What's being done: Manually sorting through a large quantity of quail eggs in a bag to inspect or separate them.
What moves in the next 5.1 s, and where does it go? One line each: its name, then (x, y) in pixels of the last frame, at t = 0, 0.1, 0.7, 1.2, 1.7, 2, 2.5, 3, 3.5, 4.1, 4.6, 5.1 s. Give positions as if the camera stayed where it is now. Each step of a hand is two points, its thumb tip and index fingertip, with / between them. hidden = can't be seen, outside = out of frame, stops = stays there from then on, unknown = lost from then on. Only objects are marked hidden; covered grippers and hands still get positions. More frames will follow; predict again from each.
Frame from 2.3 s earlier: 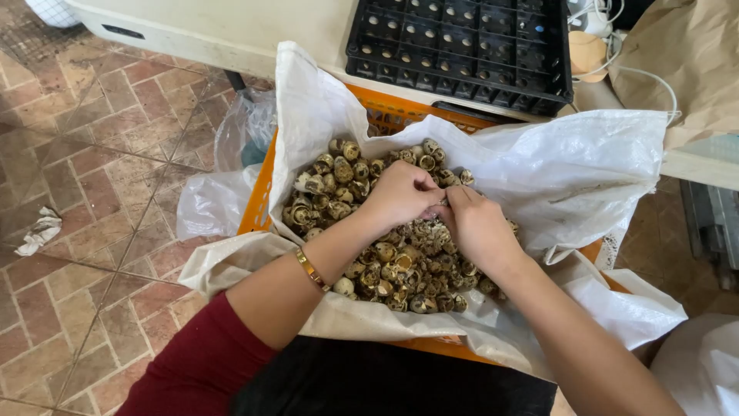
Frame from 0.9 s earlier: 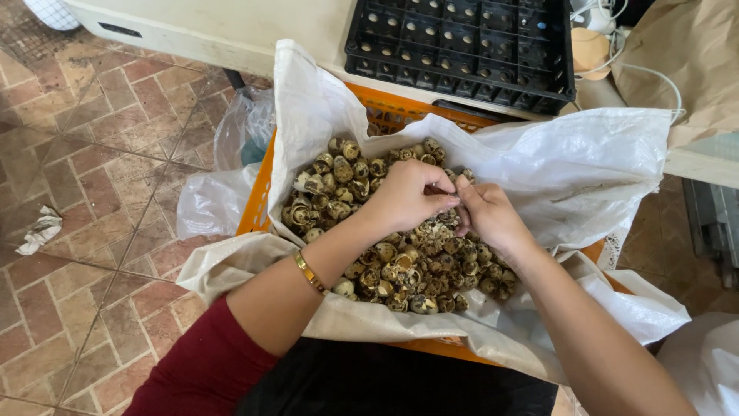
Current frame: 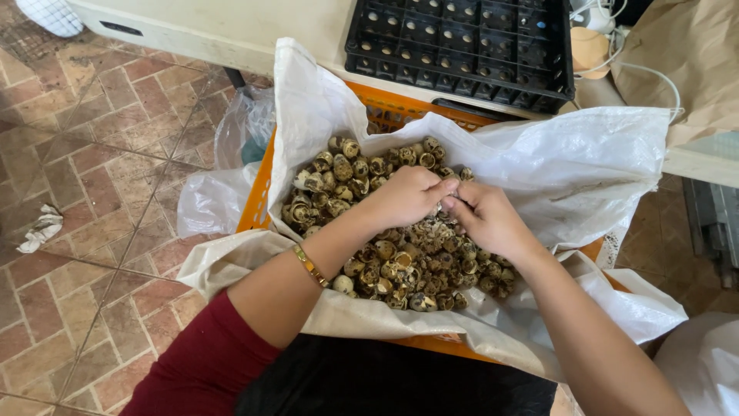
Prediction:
left hand: (455, 183)/(444, 209) (458, 175)/(446, 209) (455, 194)/(458, 195) (447, 187)/(444, 203) (461, 177)/(446, 205) (461, 193)/(456, 190) (457, 187)/(460, 196) (445, 187)/(442, 203) (446, 194)/(445, 213) (440, 204)/(439, 206) (439, 179)/(417, 197) (435, 191)/(425, 205)
right hand: (445, 197)/(446, 211) (446, 201)/(451, 215) (460, 176)/(468, 230) (437, 200)/(439, 200) (455, 194)/(447, 199) (469, 179)/(460, 210) (463, 175)/(462, 222) (449, 196)/(450, 197) (442, 202)/(450, 208) (448, 196)/(449, 199) (428, 228)/(424, 224) (445, 207)/(447, 210)

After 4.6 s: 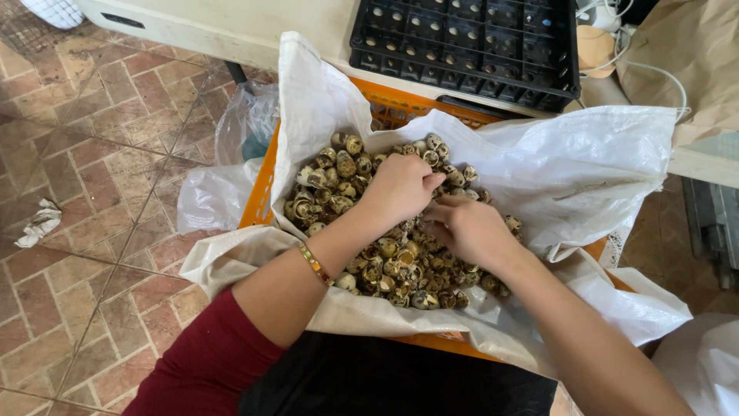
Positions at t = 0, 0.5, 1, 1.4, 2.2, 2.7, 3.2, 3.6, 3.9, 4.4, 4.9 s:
left hand: (441, 178)/(419, 195) (437, 189)/(427, 204) (447, 204)/(446, 207) (442, 180)/(431, 197) (440, 173)/(439, 174) (443, 180)/(441, 177) (440, 178)/(442, 176) (445, 197)/(442, 188) (449, 181)/(450, 176) (422, 163)/(439, 151) (451, 185)/(452, 174)
right hand: (429, 227)/(426, 222) (446, 205)/(449, 209) (449, 212)/(458, 214) (459, 207)/(453, 202) (432, 225)/(436, 203) (467, 195)/(478, 174) (453, 221)/(460, 210) (450, 211)/(454, 191) (453, 201)/(452, 178) stops

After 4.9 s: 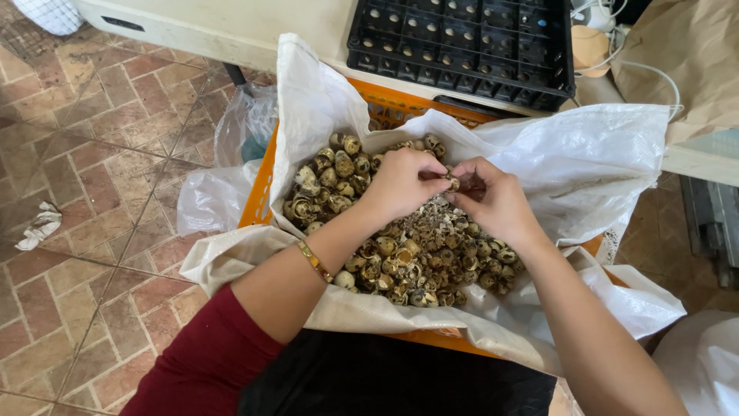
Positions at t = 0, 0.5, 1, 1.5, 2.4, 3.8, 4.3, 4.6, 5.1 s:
left hand: (448, 183)/(449, 172) (445, 185)/(446, 174) (441, 187)/(445, 180) (452, 182)/(440, 173) (451, 186)/(447, 178) (452, 187)/(452, 178) (453, 181)/(443, 165) (459, 180)/(455, 183) (442, 188)/(443, 200)
right hand: (450, 198)/(452, 175) (450, 195)/(453, 175) (450, 185)/(453, 174) (445, 192)/(434, 165) (455, 185)/(445, 181) (448, 195)/(458, 172) (453, 184)/(444, 176) (452, 181)/(444, 175) (442, 193)/(435, 190)

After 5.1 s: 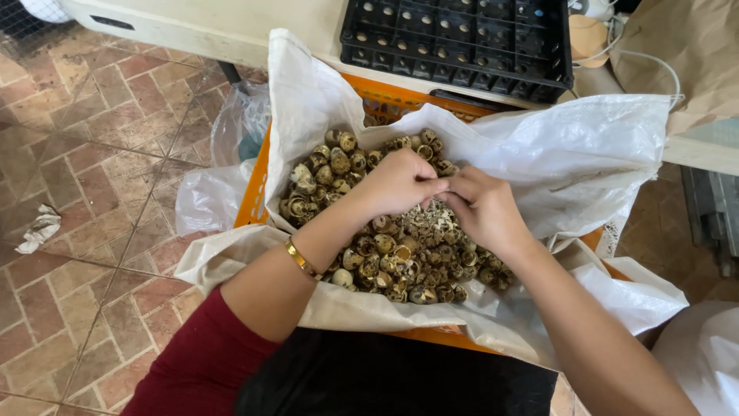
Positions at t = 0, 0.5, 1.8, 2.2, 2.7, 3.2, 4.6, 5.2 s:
left hand: (439, 186)/(441, 198) (442, 197)/(441, 208) (449, 184)/(448, 198) (447, 205)/(447, 216) (444, 177)/(432, 194) (433, 194)/(433, 204) (439, 201)/(427, 191) (443, 179)/(419, 195)
right hand: (439, 191)/(433, 188) (439, 205)/(456, 212) (449, 191)/(462, 207) (437, 209)/(464, 217) (447, 180)/(468, 210) (452, 195)/(453, 183) (456, 189)/(457, 192) (455, 197)/(454, 196)

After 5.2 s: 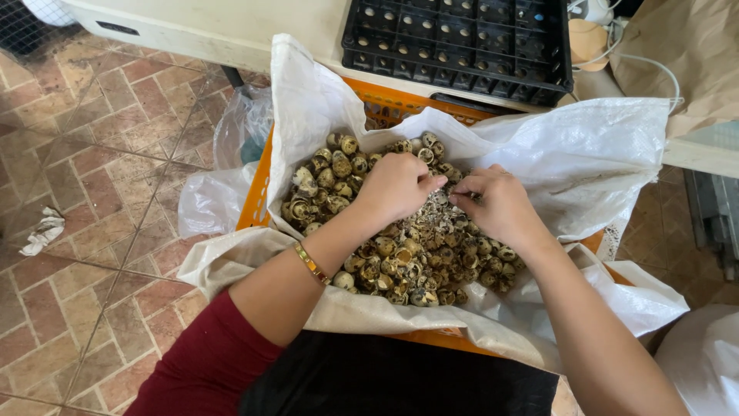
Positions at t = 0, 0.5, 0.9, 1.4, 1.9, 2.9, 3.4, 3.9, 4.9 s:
left hand: (443, 180)/(420, 196) (438, 185)/(428, 185) (433, 191)/(435, 182) (441, 178)/(425, 193) (443, 187)/(418, 194) (431, 176)/(434, 171) (432, 174)/(433, 169) (435, 165)/(429, 170) (447, 188)/(447, 178)
right hand: (456, 198)/(454, 197) (454, 199)/(455, 198) (454, 198)/(455, 197) (454, 198)/(449, 194) (452, 204)/(454, 198) (445, 202)/(438, 203) (423, 222)/(434, 191) (415, 234)/(420, 205) (451, 187)/(446, 180)

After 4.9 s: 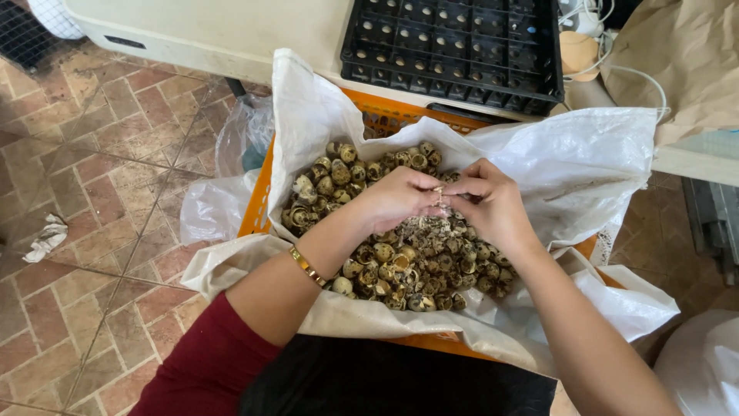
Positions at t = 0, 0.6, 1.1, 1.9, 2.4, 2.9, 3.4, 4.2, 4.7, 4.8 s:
left hand: (445, 196)/(445, 186) (445, 197)/(432, 210) (441, 191)/(436, 222) (439, 190)/(431, 214) (430, 198)/(436, 200) (435, 195)/(432, 206) (432, 199)/(438, 201) (438, 210)/(433, 193) (432, 188)/(436, 199) (438, 196)/(437, 193)
right hand: (449, 195)/(445, 188) (442, 214)/(444, 189) (447, 197)/(444, 196) (447, 195)/(447, 202) (454, 187)/(473, 220) (454, 194)/(448, 186) (462, 203)/(441, 193) (435, 216)/(434, 194) (447, 194)/(446, 192) (451, 198)/(450, 187)

